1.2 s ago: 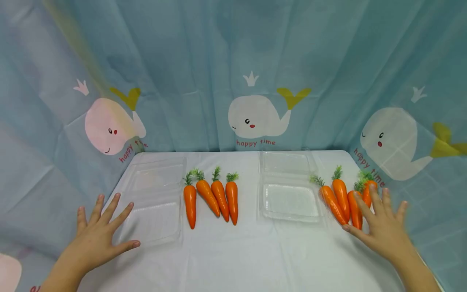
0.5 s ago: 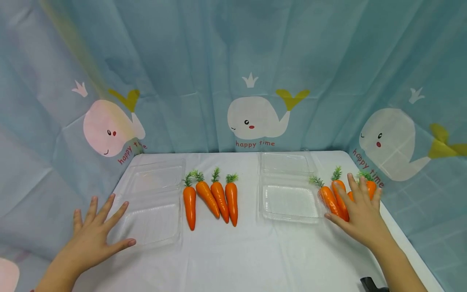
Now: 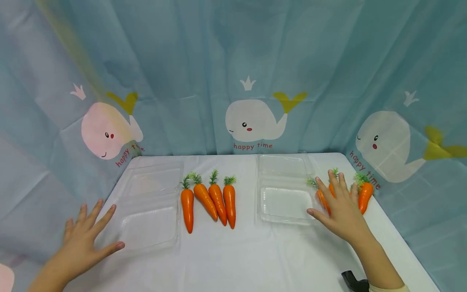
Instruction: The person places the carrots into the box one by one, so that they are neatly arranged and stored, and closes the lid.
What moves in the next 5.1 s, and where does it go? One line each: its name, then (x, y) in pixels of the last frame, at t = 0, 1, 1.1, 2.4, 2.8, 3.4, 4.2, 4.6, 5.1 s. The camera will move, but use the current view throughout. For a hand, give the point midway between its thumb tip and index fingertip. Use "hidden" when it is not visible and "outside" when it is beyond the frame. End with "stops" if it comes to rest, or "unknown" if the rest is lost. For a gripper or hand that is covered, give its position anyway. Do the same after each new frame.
orange toy carrot: (230, 203) (230, 203) (230, 203) (230, 203) (230, 203) (229, 204) (230, 204) (229, 200) (222, 194)
left hand: (112, 227) (92, 224) (91, 224) (102, 237) (106, 236) (105, 225) (106, 227) stops
right hand: (309, 198) (278, 184) (275, 183) (222, 184) (216, 188) (221, 190) (222, 190) (221, 186) (214, 179)

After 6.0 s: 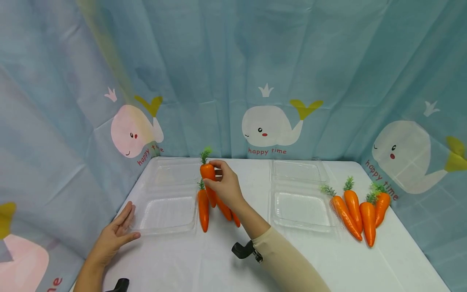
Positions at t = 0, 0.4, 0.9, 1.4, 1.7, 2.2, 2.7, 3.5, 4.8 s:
orange toy carrot: (209, 182) (188, 188) (177, 202) (169, 209) (165, 211) (160, 220) (161, 223) (166, 221) (166, 221)
right hand: (200, 172) (178, 179) (163, 195) (153, 203) (149, 209) (146, 221) (147, 224) (174, 201) (219, 189)

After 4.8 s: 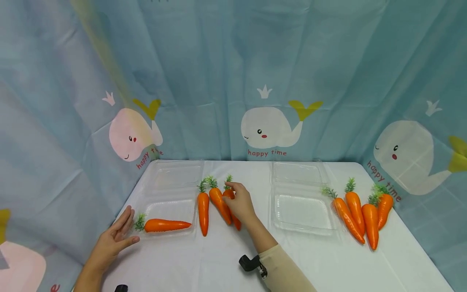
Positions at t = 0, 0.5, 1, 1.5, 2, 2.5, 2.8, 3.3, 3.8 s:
orange toy carrot: (232, 207) (232, 207) (233, 206) (235, 204) (235, 201) (231, 197) (225, 192) (211, 188) (194, 185)
right hand: (218, 191) (222, 194) (223, 196) (225, 196) (225, 192) (221, 187) (215, 183) (202, 180) (184, 178)

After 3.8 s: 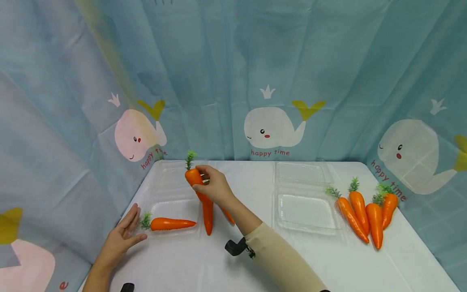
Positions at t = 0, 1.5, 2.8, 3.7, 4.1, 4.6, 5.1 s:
orange toy carrot: (198, 185) (178, 203) (173, 215) stops
right hand: (188, 177) (165, 197) (159, 213) (160, 214) (161, 209) (165, 209) (171, 208)

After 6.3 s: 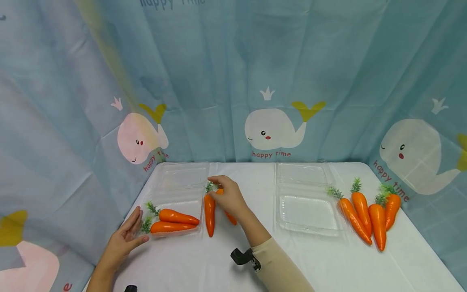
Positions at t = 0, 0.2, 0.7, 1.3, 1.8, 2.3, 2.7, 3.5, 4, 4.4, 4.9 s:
orange toy carrot: (226, 206) (226, 206) (226, 206) (226, 206) (226, 206) (226, 205) (229, 202) (226, 196) (216, 190) (209, 189) (197, 185)
right hand: (203, 187) (208, 185) (213, 188) (214, 194) (215, 195) (215, 196) (218, 192) (216, 186) (205, 182) (198, 179) (187, 176)

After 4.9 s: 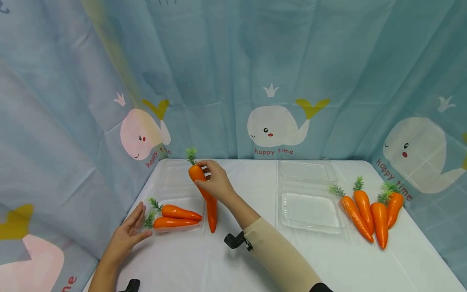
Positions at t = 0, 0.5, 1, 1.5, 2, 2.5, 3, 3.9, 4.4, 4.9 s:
orange toy carrot: (201, 182) (190, 183) (183, 186) (183, 193) (183, 198) (182, 201) stops
right hand: (190, 173) (178, 175) (171, 179) (169, 187) (168, 194) (167, 197) (167, 199) (170, 200) (179, 195) (198, 191)

